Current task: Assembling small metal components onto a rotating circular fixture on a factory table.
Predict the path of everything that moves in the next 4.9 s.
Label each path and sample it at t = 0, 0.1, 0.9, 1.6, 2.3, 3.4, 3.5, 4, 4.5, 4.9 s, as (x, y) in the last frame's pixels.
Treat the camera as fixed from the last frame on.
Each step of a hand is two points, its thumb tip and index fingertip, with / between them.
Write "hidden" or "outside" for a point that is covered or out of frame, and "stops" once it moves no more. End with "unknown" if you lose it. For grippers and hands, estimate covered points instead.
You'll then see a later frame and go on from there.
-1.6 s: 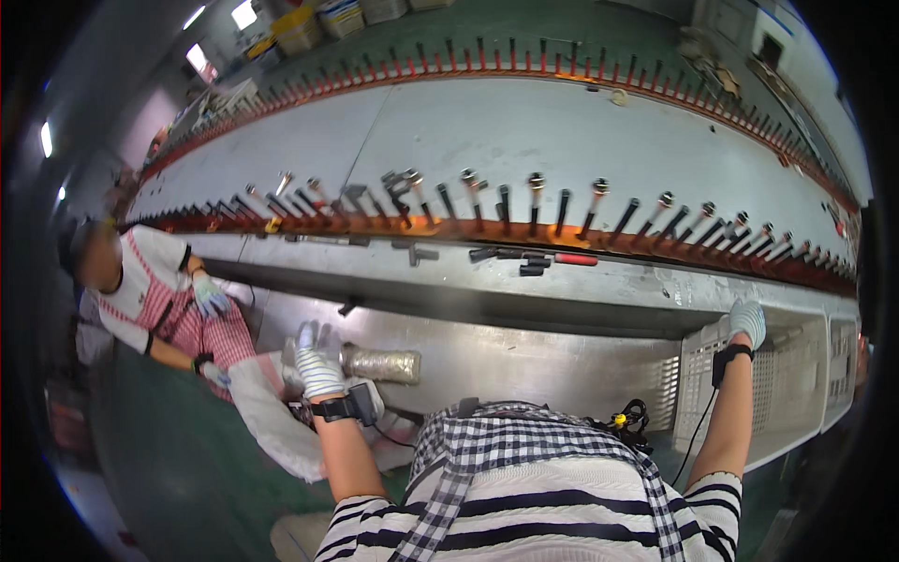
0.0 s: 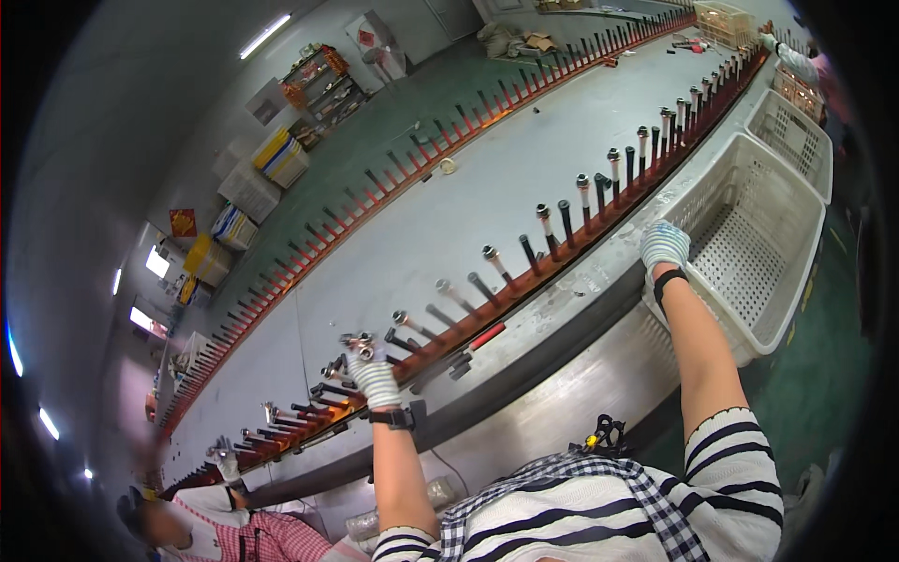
bunch of shiny metal fittings: (358, 346) (357, 332) (350, 334) (418, 319) (380, 340) (460, 311) (448, 314) (347, 413) (370, 548) hidden
left hand: (369, 340)/(364, 334) (371, 330)/(363, 321) (372, 329)/(360, 320) (450, 330)/(444, 318) (412, 334)/(401, 327) (488, 331)/(488, 322) (481, 331)/(479, 321) (385, 409)/(371, 402) (369, 538)/(374, 534) (352, 508)/(351, 505)

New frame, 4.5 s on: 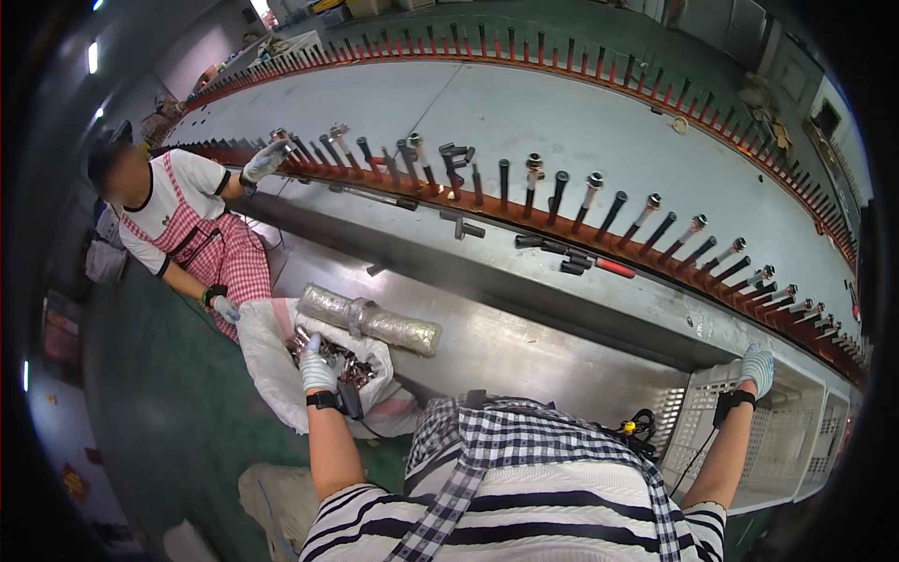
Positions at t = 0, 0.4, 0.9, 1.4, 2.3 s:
bunch of shiny metal fittings: hidden hidden (425, 152) (467, 155) (555, 193)
left hand: (313, 334)/(319, 332) (327, 295)/(326, 289) (443, 149)/(445, 150) (486, 164)/(478, 158) (578, 210)/(577, 195)

